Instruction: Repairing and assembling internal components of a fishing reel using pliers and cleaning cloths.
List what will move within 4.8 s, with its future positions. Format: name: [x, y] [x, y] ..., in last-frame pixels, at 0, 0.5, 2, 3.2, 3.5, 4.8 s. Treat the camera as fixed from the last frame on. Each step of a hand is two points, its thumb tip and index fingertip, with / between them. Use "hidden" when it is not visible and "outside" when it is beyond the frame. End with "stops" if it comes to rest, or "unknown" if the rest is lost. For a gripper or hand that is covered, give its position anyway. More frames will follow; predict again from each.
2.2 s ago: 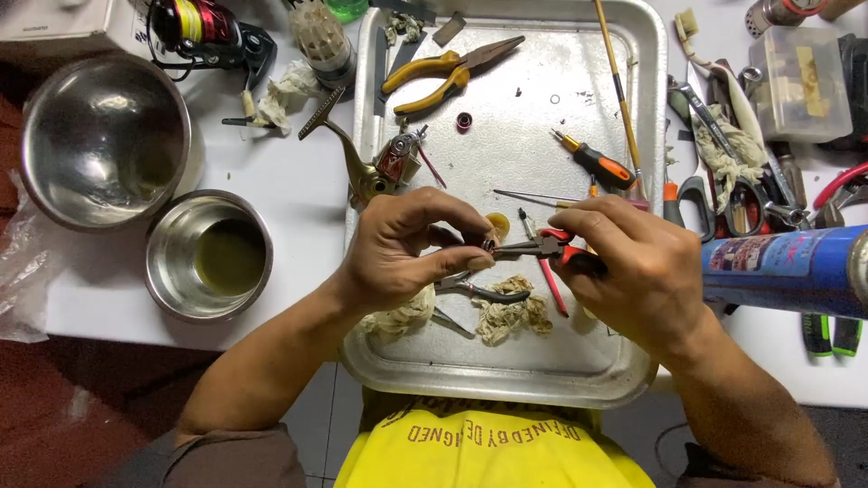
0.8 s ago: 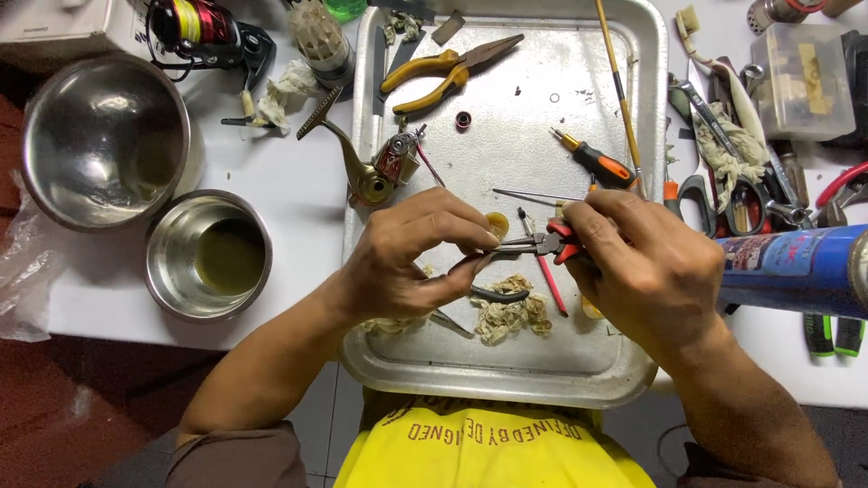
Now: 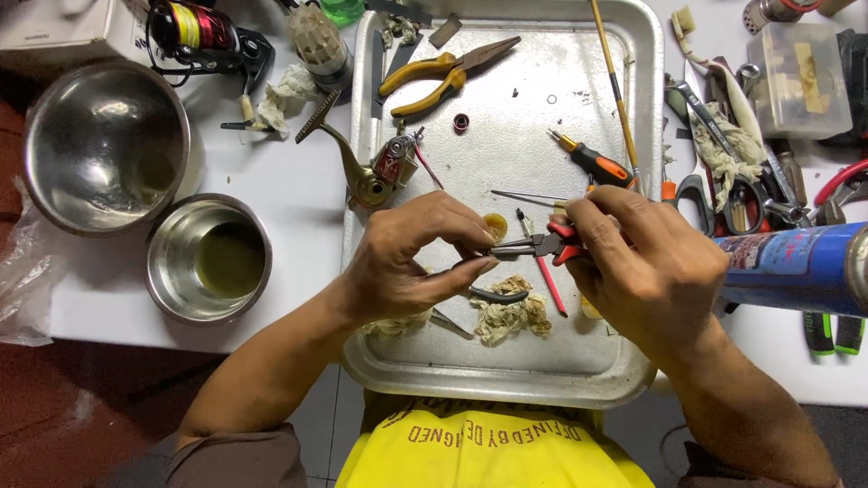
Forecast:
red-handled round-nose pliers: [559, 244] [559, 241] [550, 233] [541, 247] stops
left hand: [498, 265]/[489, 243] [500, 266]/[497, 242] [496, 254]/[494, 234] [491, 266]/[489, 244] [491, 266]/[486, 251] [483, 249]/[457, 271]
right hand: [566, 214]/[569, 205] [553, 219]/[571, 202] [573, 208]/[564, 191] [563, 221]/[564, 222] [573, 220]/[563, 223] [577, 250]/[560, 229]

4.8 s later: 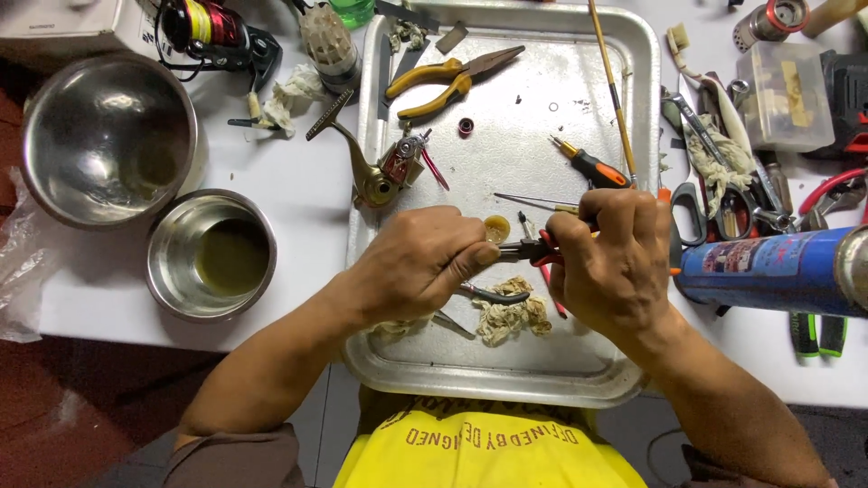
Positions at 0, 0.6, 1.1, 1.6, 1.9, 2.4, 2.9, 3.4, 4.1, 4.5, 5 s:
red-handled round-nose pliers: [541, 249] [575, 216] [567, 219] [559, 221] stops
small metal reel pinion gear: hidden [480, 249] [480, 241] [472, 229] [467, 224] [463, 230] [462, 227] [466, 220] [472, 231] [476, 240] [470, 232]
left hand: [493, 247]/[465, 270] [480, 257]/[499, 261] [478, 240]/[497, 253] [468, 217]/[491, 244] [462, 209]/[489, 243] [456, 219]/[489, 241] [455, 216]/[488, 243] [459, 211]/[488, 232] [472, 247]/[492, 227] [476, 253]/[500, 238] [454, 223]/[459, 247]
right hand: [578, 253]/[563, 231] [587, 230]/[575, 203] [573, 239]/[561, 210] [566, 242]/[554, 212] [564, 243]/[550, 212] stops

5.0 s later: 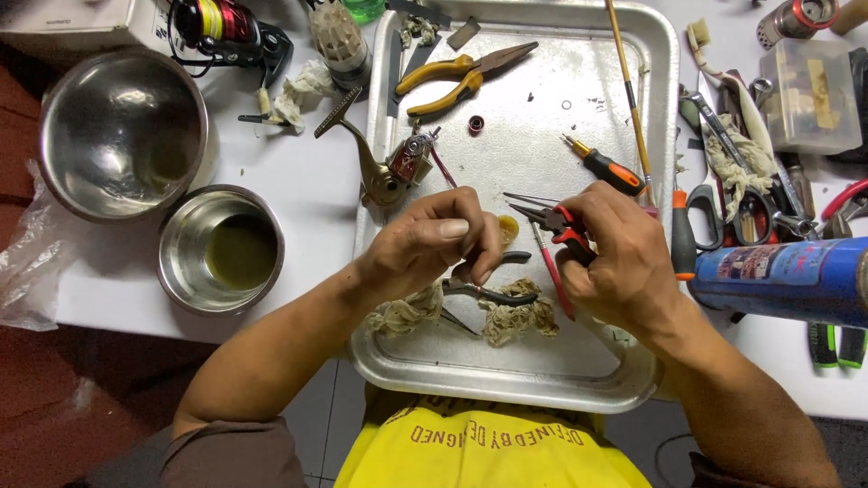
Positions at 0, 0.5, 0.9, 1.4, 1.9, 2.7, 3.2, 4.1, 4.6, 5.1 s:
left hand: [462, 224]/[466, 248] [464, 203]/[478, 259] [473, 209]/[496, 258] [471, 205]/[504, 257] [465, 195]/[492, 262] [465, 193]/[481, 263] [464, 197]/[472, 267] [464, 201]/[465, 270] [463, 197]/[467, 267] [468, 192]/[464, 263]

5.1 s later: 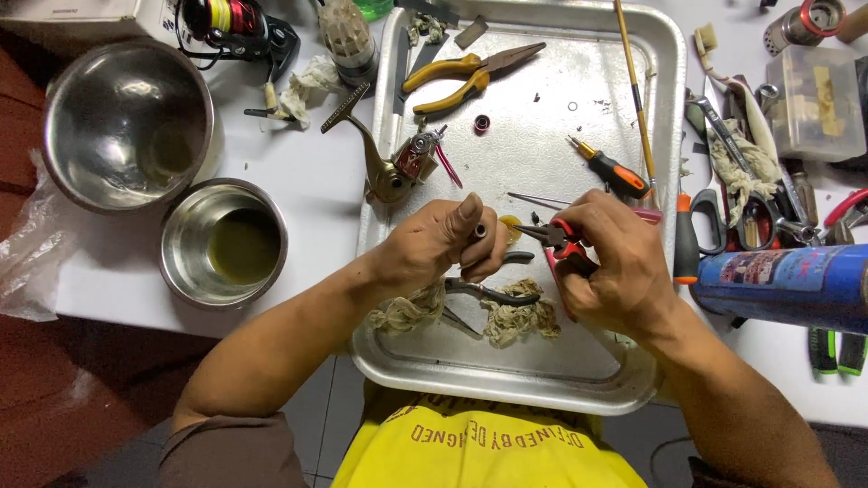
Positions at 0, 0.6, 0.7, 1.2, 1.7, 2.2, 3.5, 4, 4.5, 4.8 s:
red-handled round-nose pliers: [564, 243] [563, 241] [563, 241] [564, 242] [568, 242] [562, 247] [588, 242] [574, 261] [577, 253] [579, 257]
small metal reel pinion gear: [480, 232] [476, 225] [476, 226] [493, 246] [500, 235] [500, 232] [521, 256] [512, 252] stops
left hand: [476, 191]/[470, 263] [471, 195]/[472, 251] [472, 202]/[475, 247] [493, 257]/[511, 237] [509, 251]/[514, 227] [495, 229]/[508, 226] [516, 267]/[526, 250] [508, 258]/[520, 240] stops
right hand: [572, 250]/[554, 228] [572, 249]/[553, 227] [572, 248]/[556, 228] [570, 247]/[554, 227] [574, 239]/[556, 227] [574, 244]/[554, 228] [589, 241]/[577, 223] [587, 250]/[573, 238] [595, 244]/[578, 230] [601, 254]/[584, 231]

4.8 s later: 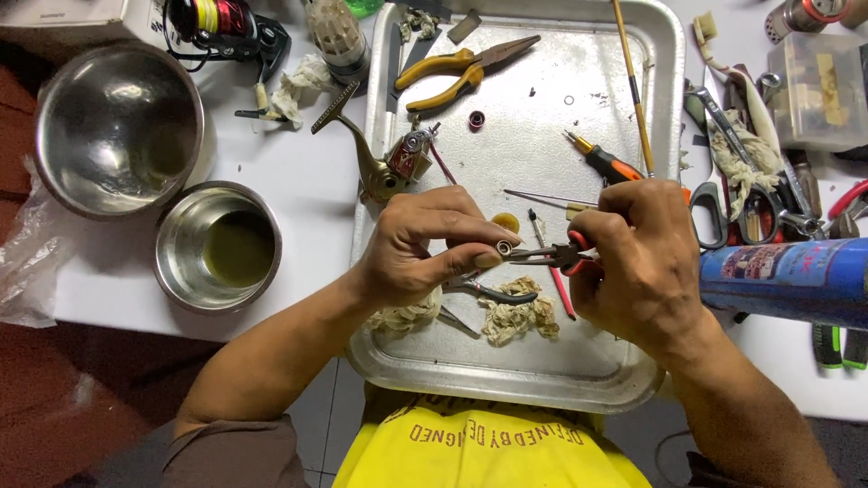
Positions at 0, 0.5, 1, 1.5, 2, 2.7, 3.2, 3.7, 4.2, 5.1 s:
red-handled round-nose pliers: [575, 255] [572, 244] [564, 237] [582, 219] [577, 161] [525, 150] [546, 159] stops
small metal reel pinion gear: [503, 248] [501, 244] [504, 239] [505, 230] [489, 217] [468, 194] [469, 204] hidden hidden hidden
crumpled white cleaning cloth: [407, 313] [407, 313] [407, 313] [407, 313] [407, 313] [407, 313] [395, 339] [506, 255] [514, 275] [525, 255]
left hand: [500, 255]/[511, 237] [503, 251]/[507, 235] [511, 251]/[509, 229] [505, 240]/[513, 219] [495, 232]/[495, 205] [468, 204]/[476, 185] [469, 214]/[474, 195] [498, 244]/[503, 234] [510, 264]/[515, 253] [506, 249]/[514, 238]
right hand: [599, 251]/[580, 227] [596, 242]/[579, 218] [577, 233]/[568, 216] [588, 231]/[579, 206] [564, 183]/[591, 135] [517, 189]/[533, 153] [413, 327]/[419, 330] [513, 243]/[512, 224] [521, 247]/[511, 262] [524, 246]/[525, 233]

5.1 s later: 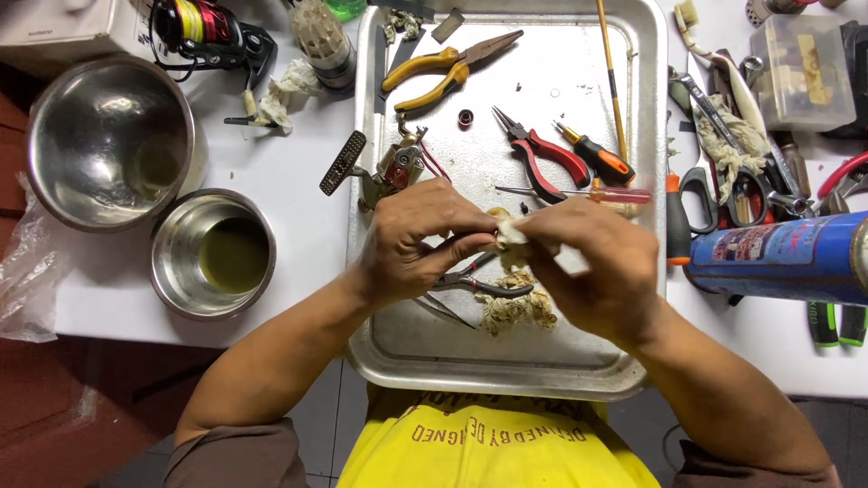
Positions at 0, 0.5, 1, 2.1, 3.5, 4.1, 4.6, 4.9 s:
small metal reel pinion gear: hidden hidden hidden [480, 206] [474, 214] [476, 219] [494, 240] [504, 250]
crumpled white cleaning cloth: [515, 244] [506, 263] [502, 271] [545, 228] [494, 305] [475, 328] [526, 248] [530, 261]
left hand: [497, 240]/[505, 229] [495, 246]/[503, 239] [495, 247]/[500, 240] [468, 206]/[492, 203] [468, 223]/[474, 197] [474, 222]/[471, 202] [492, 241]/[482, 227] [503, 252]/[499, 240]
right hand: [515, 236]/[514, 222] [522, 239]/[514, 234] [510, 239]/[507, 234] [554, 209]/[562, 195] [438, 422]/[423, 401] [497, 328]/[494, 313] [526, 260]/[520, 229] [511, 264]/[512, 247]

